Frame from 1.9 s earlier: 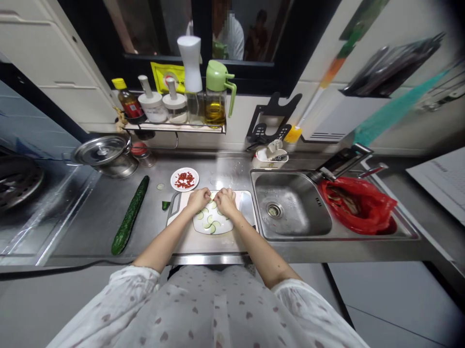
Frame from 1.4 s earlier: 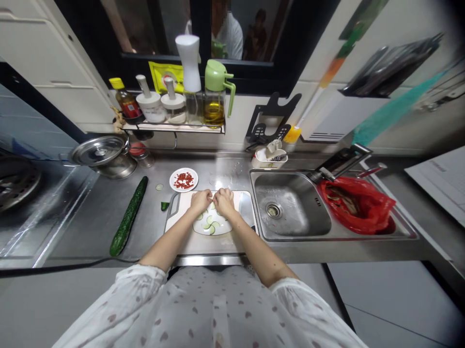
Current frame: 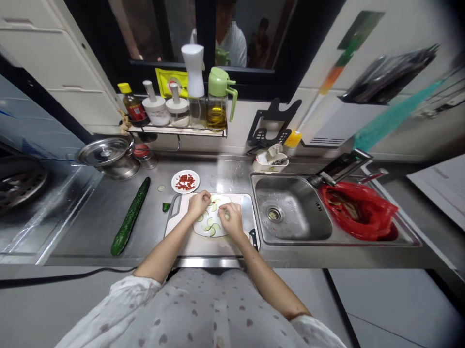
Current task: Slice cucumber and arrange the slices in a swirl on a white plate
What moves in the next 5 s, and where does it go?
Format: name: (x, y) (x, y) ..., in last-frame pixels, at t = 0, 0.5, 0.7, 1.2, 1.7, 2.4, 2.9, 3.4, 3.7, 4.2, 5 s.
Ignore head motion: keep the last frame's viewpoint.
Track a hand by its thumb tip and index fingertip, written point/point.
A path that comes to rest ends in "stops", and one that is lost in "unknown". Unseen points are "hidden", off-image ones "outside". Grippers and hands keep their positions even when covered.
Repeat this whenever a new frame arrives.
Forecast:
small red chili piece: hidden hidden hidden hidden hidden (212, 191) (218, 198) (217, 202) (221, 209) (224, 212) (225, 213)
left hand: (208, 200)/(210, 197) (179, 187)/(181, 186) (176, 186)/(179, 183) (178, 184)/(181, 183) (182, 180)/(182, 180) (213, 195)/(211, 189) (221, 203)/(220, 196) (218, 206)/(218, 202) (219, 211)/(221, 207) (221, 212)/(223, 210) (223, 212)/(224, 212)
right hand: (221, 209)/(220, 210) (229, 218)/(226, 219) (228, 219)/(226, 219) (229, 220)/(227, 220) (229, 220)/(227, 220) (227, 203)/(225, 205) (222, 201)/(221, 202) (228, 206)/(228, 209) (228, 211)/(228, 213) stops

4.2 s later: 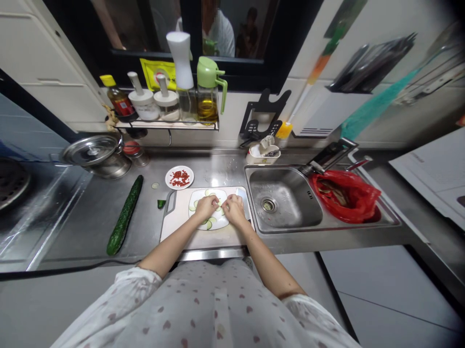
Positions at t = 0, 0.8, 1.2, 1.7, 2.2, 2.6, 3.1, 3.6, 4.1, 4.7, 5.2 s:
small red chili piece: hidden hidden hidden hidden hidden hidden hidden hidden (207, 203) (209, 218) (209, 218)
left hand: (217, 205)/(218, 203) (219, 205)/(220, 205) (218, 204)/(221, 204) (213, 203)/(215, 201) (183, 192)/(183, 191) (172, 183)/(173, 182) (175, 181)/(176, 180) (176, 177)/(177, 178) (205, 202)/(207, 204) (208, 219)/(209, 221) (202, 215)/(204, 213)
right hand: (223, 205)/(223, 207) (224, 205)/(223, 206) (225, 205)/(223, 206) (222, 208)/(220, 209) (224, 222)/(222, 223) (227, 222)/(224, 223) (228, 220)/(226, 221) (227, 219)/(224, 220) (221, 215)/(219, 216) (212, 218)/(212, 222) (214, 215)/(215, 218)

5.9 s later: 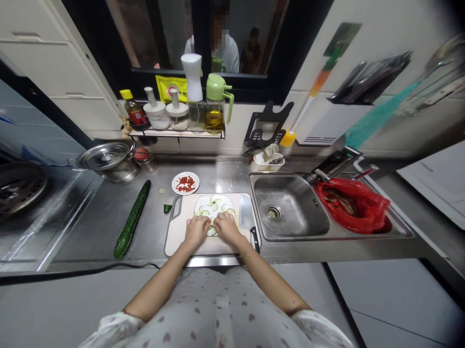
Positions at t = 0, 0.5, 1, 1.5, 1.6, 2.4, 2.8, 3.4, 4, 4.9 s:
left hand: (209, 224)/(210, 224) (211, 225)/(211, 225) (211, 224)/(211, 224) (211, 223)/(211, 224) (211, 224)/(211, 224) (191, 199)/(193, 197) (178, 187)/(179, 186) (179, 185)/(180, 186) (183, 183)/(183, 183) (201, 196)/(200, 194)
right hand: (214, 224)/(215, 226) (215, 224)/(215, 225) (215, 224)/(215, 224) (214, 222)/(215, 224) (214, 222)/(215, 224) (221, 222)/(220, 223) (223, 222)/(222, 223) (227, 224)/(224, 224) (225, 223)/(223, 223) (214, 206)/(212, 207)

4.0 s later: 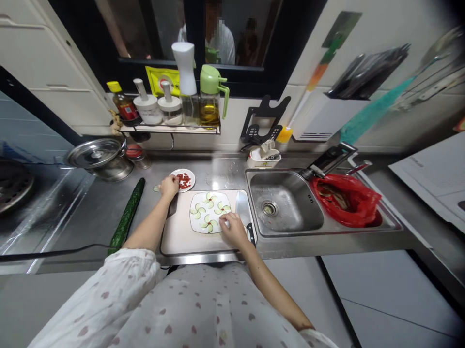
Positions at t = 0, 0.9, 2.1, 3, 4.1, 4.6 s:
small red chili piece: hidden (195, 192) (198, 207) stops
left hand: (179, 180)/(179, 180) (196, 194)/(195, 191) (192, 203)/(193, 200) (194, 209)/(196, 205) stops
right hand: (222, 220)/(220, 221) (210, 203)/(208, 205) (201, 207)/(200, 209) stops

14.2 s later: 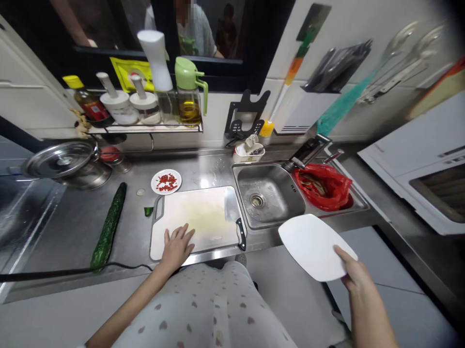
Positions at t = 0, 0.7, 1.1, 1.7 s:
empty white plate: (316, 247) (259, 205) (229, 190) (207, 181)
left hand: (190, 243)/(194, 231) (233, 221)/(231, 219) (217, 201)/(213, 202) (193, 191)/(192, 189)
right hand: (329, 247)/(332, 246) (272, 206)/(273, 204) (241, 190)/(243, 188) (221, 185)/(222, 186)

